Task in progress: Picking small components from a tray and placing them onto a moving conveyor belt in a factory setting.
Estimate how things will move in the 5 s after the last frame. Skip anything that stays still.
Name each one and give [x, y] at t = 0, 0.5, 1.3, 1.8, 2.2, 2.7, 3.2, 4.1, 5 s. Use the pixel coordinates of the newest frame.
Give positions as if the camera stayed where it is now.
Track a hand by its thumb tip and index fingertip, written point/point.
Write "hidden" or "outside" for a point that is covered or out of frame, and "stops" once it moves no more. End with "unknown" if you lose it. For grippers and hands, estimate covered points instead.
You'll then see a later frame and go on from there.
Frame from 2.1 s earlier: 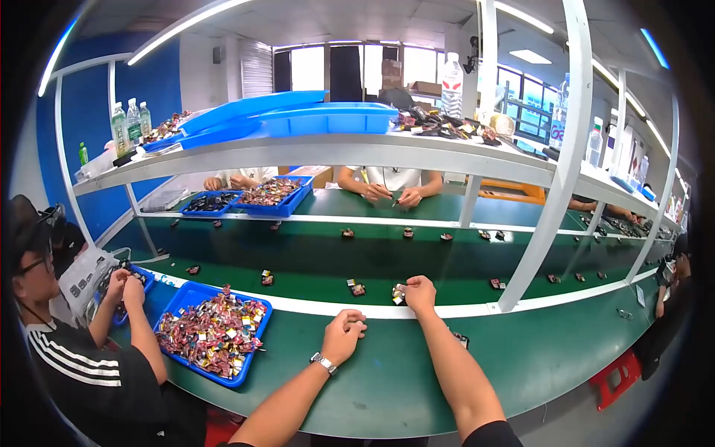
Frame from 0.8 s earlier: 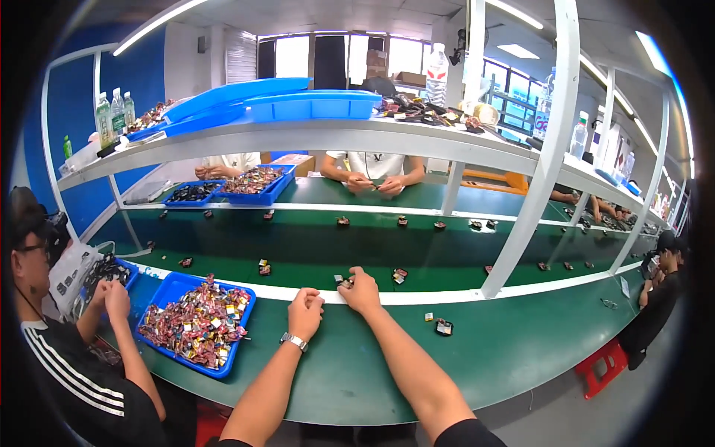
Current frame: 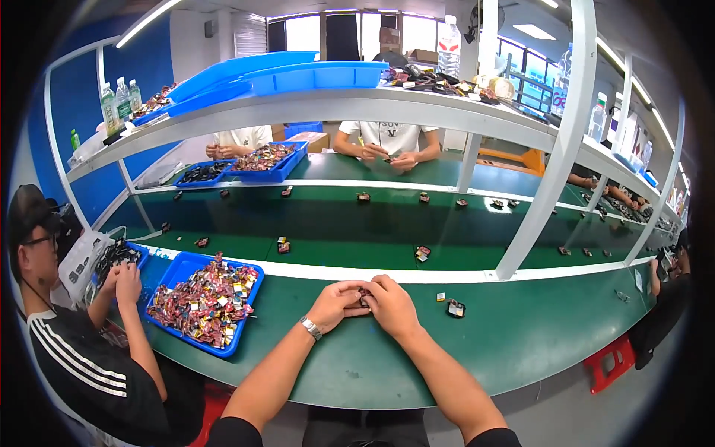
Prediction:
right hand: [368, 297]/[367, 286] [370, 294]/[367, 286] [374, 300]/[373, 294] [372, 306]/[371, 302] [369, 303]/[368, 298] [368, 303]/[365, 296] [369, 304]/[365, 296] [367, 296]/[367, 290] [365, 298]/[366, 288]

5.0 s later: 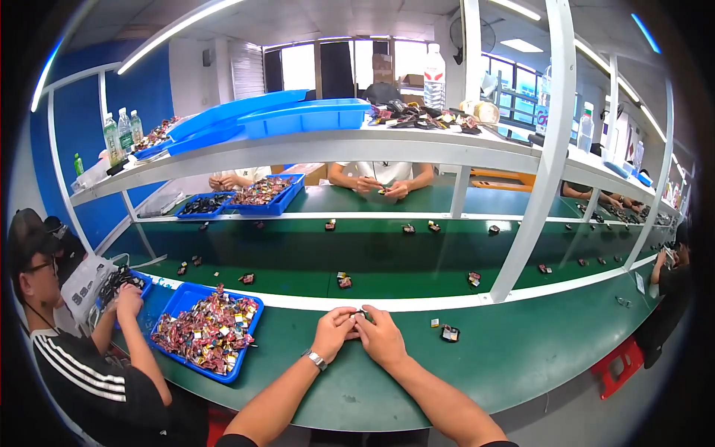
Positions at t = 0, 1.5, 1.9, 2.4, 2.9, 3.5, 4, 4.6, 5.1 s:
small black housing with wired circuit board: [357, 318] [434, 277] stops
small black housing with wired circuit board: [344, 280] [347, 331] [360, 333] [361, 329] [363, 328] [361, 328] [355, 323] stops

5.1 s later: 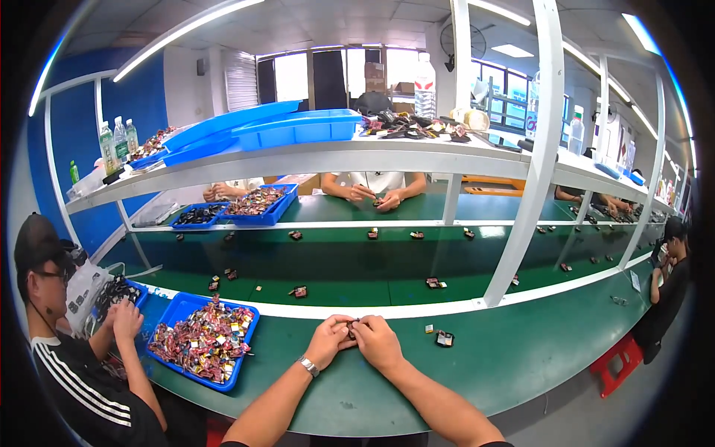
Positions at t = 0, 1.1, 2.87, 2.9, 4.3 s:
small black housing with wired circuit board: [353, 329] [366, 282] [400, 287] stops
small black housing with wired circuit board: [298, 292] [298, 292] [351, 331] stops
left hand: [347, 329]/[351, 320] [327, 314]/[326, 310] [350, 338]/[356, 322] [350, 337]/[356, 322] [347, 329]/[351, 321]
right hand: [355, 331]/[356, 327] [373, 282]/[380, 278] [357, 339]/[356, 335] [357, 340]/[356, 336] [354, 335]/[350, 328]

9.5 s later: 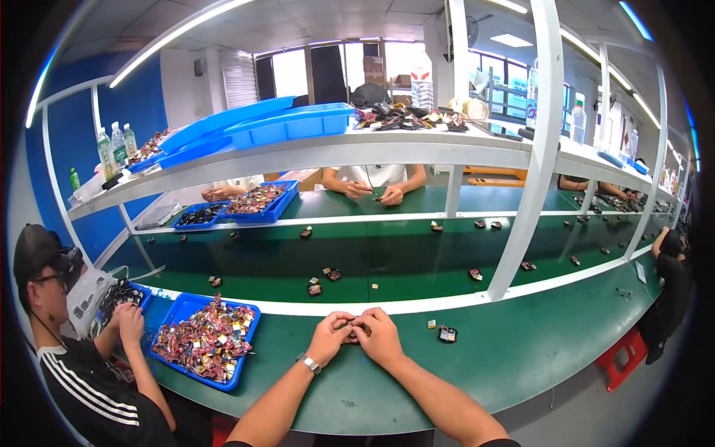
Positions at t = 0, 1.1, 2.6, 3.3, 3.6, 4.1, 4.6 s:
small black housing with wired circuit board: [354, 330] [377, 293] [410, 284] stops
small black housing with wired circuit board: [332, 274] [332, 274] [348, 334] [353, 333] [352, 332] stops
right hand: [357, 328]/[358, 322] [386, 284]/[388, 283] [364, 340]/[366, 332] [363, 338]/[362, 334] [360, 334]/[359, 330] [358, 336]/[354, 330] [356, 335]/[352, 327]

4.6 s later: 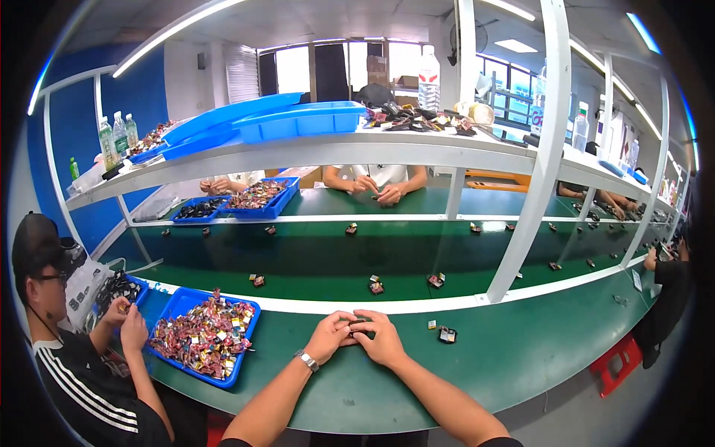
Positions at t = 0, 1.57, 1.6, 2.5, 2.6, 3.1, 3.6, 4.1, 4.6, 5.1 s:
small black housing with wired circuit board: [353, 327] [354, 326] [354, 327] [358, 325] [358, 325] [356, 325] [355, 327] [355, 327] [355, 327] [437, 301]
right hand: [356, 335]/[352, 327] [358, 328]/[358, 323] [358, 329]/[358, 323] [361, 335]/[359, 329] [360, 334]/[358, 329] [356, 335]/[354, 328] [356, 335]/[352, 327] [359, 331]/[358, 324] [359, 330]/[357, 323] [436, 300]/[437, 298]

